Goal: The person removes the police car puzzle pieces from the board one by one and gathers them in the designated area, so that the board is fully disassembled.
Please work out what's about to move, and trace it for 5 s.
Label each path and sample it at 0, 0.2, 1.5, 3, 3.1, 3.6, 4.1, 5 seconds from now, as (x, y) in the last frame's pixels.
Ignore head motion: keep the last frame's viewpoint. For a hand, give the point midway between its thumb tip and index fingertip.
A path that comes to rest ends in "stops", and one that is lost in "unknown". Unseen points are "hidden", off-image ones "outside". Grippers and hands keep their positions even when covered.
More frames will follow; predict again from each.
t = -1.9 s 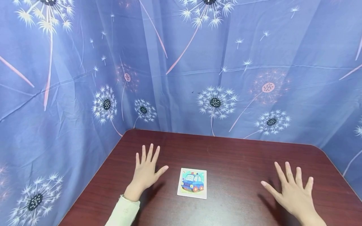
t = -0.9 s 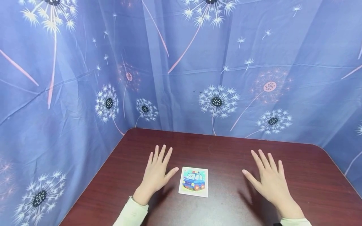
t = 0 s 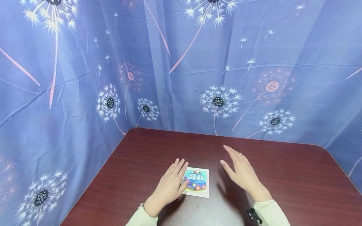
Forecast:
light green corner puzzle piece: (189, 173) (189, 173) (189, 173) (189, 172) (189, 172) (189, 171) (193, 168) (209, 166)
left hand: (190, 172) (193, 178) (202, 197) stops
right hand: (225, 154) (219, 153) (194, 166) (191, 172) (191, 171) (191, 169) (195, 165) (211, 164)

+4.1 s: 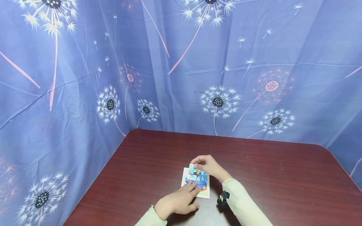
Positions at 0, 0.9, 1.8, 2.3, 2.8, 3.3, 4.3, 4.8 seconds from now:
light green corner puzzle piece: (193, 168) (209, 167) (220, 172) stops
right hand: (195, 166) (211, 164) (223, 169) (223, 170) (223, 170) (222, 170) (210, 164) (199, 167)

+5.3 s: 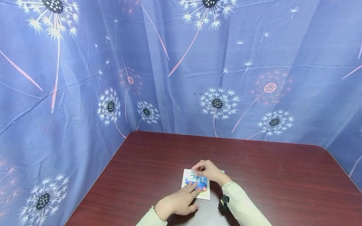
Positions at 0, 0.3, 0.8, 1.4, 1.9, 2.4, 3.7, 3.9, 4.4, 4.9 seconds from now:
puzzle piece with red siren: (197, 175) (196, 175) (196, 175) (196, 175) (196, 174) (195, 174) (208, 168) (213, 168) (227, 170) (233, 175)
right hand: (195, 172) (194, 175) (194, 177) (197, 177) (197, 176) (198, 174) (209, 166) (215, 166) (228, 168) (235, 172)

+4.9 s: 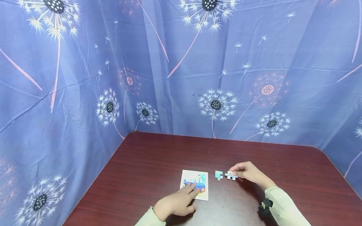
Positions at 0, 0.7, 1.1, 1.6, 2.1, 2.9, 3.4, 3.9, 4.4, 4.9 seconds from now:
right hand: (233, 173) (233, 174) (233, 173) (233, 170) (223, 164) (203, 170) (202, 175) stops

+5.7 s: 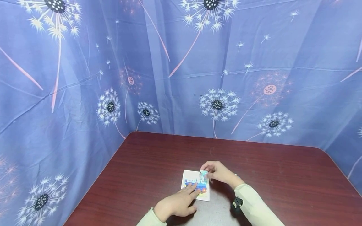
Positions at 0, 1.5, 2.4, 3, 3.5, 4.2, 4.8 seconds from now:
turquoise corner puzzle piece: (204, 175) (234, 168) (247, 176) stops
right hand: (205, 173) (235, 167) (248, 175) (248, 176) (248, 177) (248, 177) (247, 173)

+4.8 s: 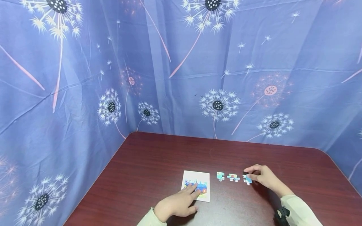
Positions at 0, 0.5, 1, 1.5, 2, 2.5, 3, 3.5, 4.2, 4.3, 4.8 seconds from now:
left hand: (202, 200) (202, 199) (203, 199) (204, 200) (208, 204) stops
right hand: (248, 174) (237, 169) (222, 167) (209, 167) (199, 173) (194, 178) (192, 181) stops

